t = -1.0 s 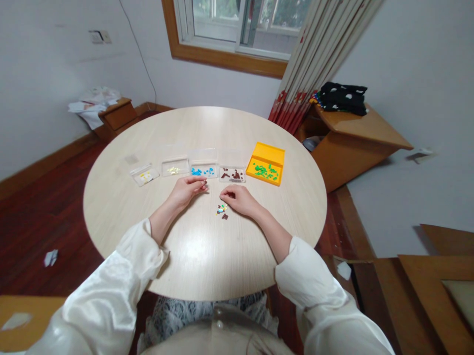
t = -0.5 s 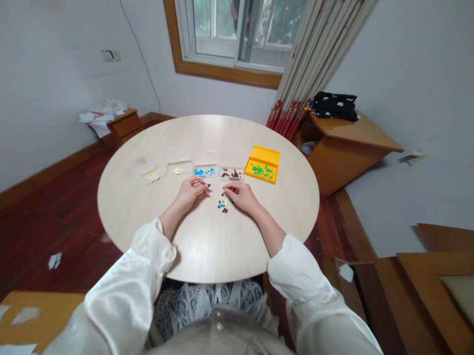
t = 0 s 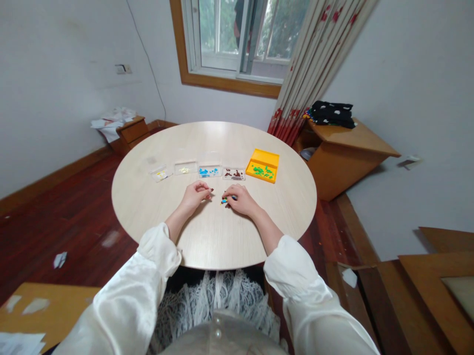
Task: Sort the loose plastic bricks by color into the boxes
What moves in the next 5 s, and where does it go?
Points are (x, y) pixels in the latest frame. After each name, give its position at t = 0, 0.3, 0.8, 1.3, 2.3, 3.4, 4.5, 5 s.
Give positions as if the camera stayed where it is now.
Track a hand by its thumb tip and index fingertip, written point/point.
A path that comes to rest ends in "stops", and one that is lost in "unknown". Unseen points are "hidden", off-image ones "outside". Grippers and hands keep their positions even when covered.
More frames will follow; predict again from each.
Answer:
left hand: (214, 191)/(208, 189) (214, 193)/(213, 189) (217, 187)/(214, 185) (216, 179)/(214, 178) (216, 178)/(216, 175) (218, 179)/(214, 177) (220, 180)/(216, 178) (221, 180)/(219, 177)
right hand: (228, 197)/(222, 200) (226, 196)/(220, 198) (222, 192)/(219, 196) (225, 179)/(223, 181) (229, 173)/(230, 171) (221, 180)/(220, 177) stops

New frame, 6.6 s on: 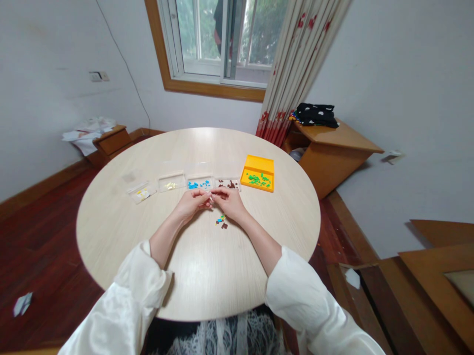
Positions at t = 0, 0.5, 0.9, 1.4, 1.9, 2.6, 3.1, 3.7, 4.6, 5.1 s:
small brown brick: (216, 202) (216, 202) (216, 202) (216, 202) (214, 202) (212, 193) (224, 184) hidden hidden hidden
cream brick: hidden hidden hidden hidden hidden hidden (224, 214) (225, 214) (214, 196) (171, 179)
left hand: (214, 194)/(209, 199) (213, 193)/(208, 198) (212, 191)/(206, 198) (211, 195)/(214, 197) (212, 202)/(216, 203) (215, 193)/(213, 198) (219, 200)/(215, 206) (217, 212)/(227, 214) (216, 196)/(215, 197) (172, 180)/(173, 176)
right hand: (211, 196)/(208, 193) (231, 180)/(231, 181) (232, 180)/(235, 181) (235, 179)/(233, 176) (222, 190)/(219, 188) (212, 197)/(209, 193) (226, 188)/(223, 186) (231, 183)/(229, 175) (228, 188)/(223, 182) (226, 189)/(221, 184)

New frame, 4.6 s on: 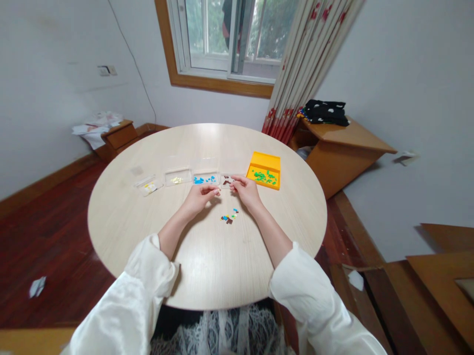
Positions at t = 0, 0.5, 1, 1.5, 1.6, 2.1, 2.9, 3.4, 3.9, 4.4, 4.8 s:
cream brick: (219, 191) (178, 173) (175, 173) hidden hidden hidden hidden hidden hidden hidden hidden
tiny blue brick: (236, 210) (236, 210) (236, 210) (234, 210) (234, 210) (232, 209) (223, 194) (221, 194) (200, 180) hidden hidden
left hand: (222, 191)/(220, 193) (178, 174)/(179, 171) (175, 175)/(177, 171) (178, 176)/(182, 174) (177, 176)/(182, 173) (185, 178)/(189, 175) (224, 197)/(222, 195) (222, 197)/(223, 197) (199, 181)/(201, 181) stops
right hand: (233, 184)/(229, 177) (231, 185)/(226, 180) (226, 198)/(224, 198) (235, 210)/(234, 211) (235, 210)/(234, 211) (235, 209)/(234, 211) (223, 195)/(223, 195) (220, 195)/(222, 194) (220, 201)/(221, 203) (222, 214)/(222, 215) (223, 220)/(224, 219)

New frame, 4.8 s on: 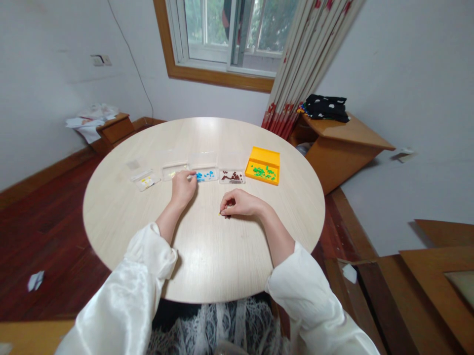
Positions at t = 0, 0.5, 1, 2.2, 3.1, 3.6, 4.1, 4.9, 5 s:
blue brick: (221, 213) (222, 207) (224, 184) (202, 180) hidden hidden hidden hidden hidden
left hand: (194, 176)/(197, 174) (196, 176)/(198, 174) (217, 186)/(216, 183) (210, 180)/(211, 180) (195, 176)/(196, 176) stops
right hand: (221, 215)/(222, 215) (220, 206)/(222, 207) (222, 183)/(224, 183) (221, 187)/(223, 183) (223, 209)/(223, 209) (225, 213)/(224, 213) (227, 209)/(225, 212) stops

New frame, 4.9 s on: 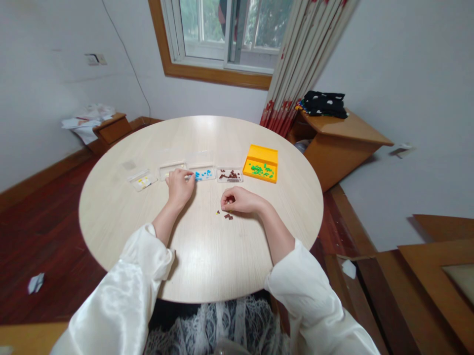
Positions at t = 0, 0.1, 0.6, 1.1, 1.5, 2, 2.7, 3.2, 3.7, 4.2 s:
tiny white brick: (222, 209) (222, 207) (221, 190) (219, 186) (220, 188) (219, 188) (219, 190) (218, 189) (218, 189) hidden
left hand: (193, 175)/(194, 176) (194, 175)/(194, 176) (199, 175)/(200, 176) (216, 186)/(216, 190) (216, 186)/(218, 192) (217, 188)/(217, 192) (219, 189)/(219, 194) (218, 188)/(217, 196) (217, 189)/(218, 194) (224, 204)/(227, 206)
right hand: (224, 208)/(223, 210) (223, 206)/(223, 208) (221, 190)/(223, 194) (223, 189)/(220, 185) (220, 191)/(225, 189) (222, 190)/(224, 188) (219, 191)/(223, 189) (223, 185)/(221, 185) (237, 172)/(235, 166) (234, 174)/(232, 167)

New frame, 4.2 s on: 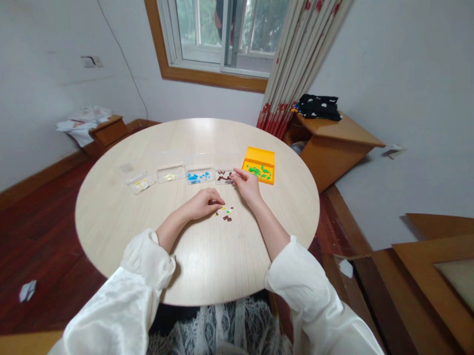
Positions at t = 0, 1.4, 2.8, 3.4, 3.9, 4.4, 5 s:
yellow brick: (224, 206) (214, 191) (190, 172) (142, 179) (140, 178) hidden hidden
left hand: (222, 206)/(226, 208) (215, 191)/(213, 192) (190, 174)/(191, 173) (139, 179)/(142, 179) (137, 178)/(141, 178) (139, 179)/(144, 177) (205, 193)/(201, 197)
right hand: (232, 176)/(230, 169) (220, 196)/(221, 197) (218, 187)/(223, 186) (217, 188)/(223, 186) (219, 189)/(221, 188) (218, 210)/(216, 210) (217, 210)/(217, 210)

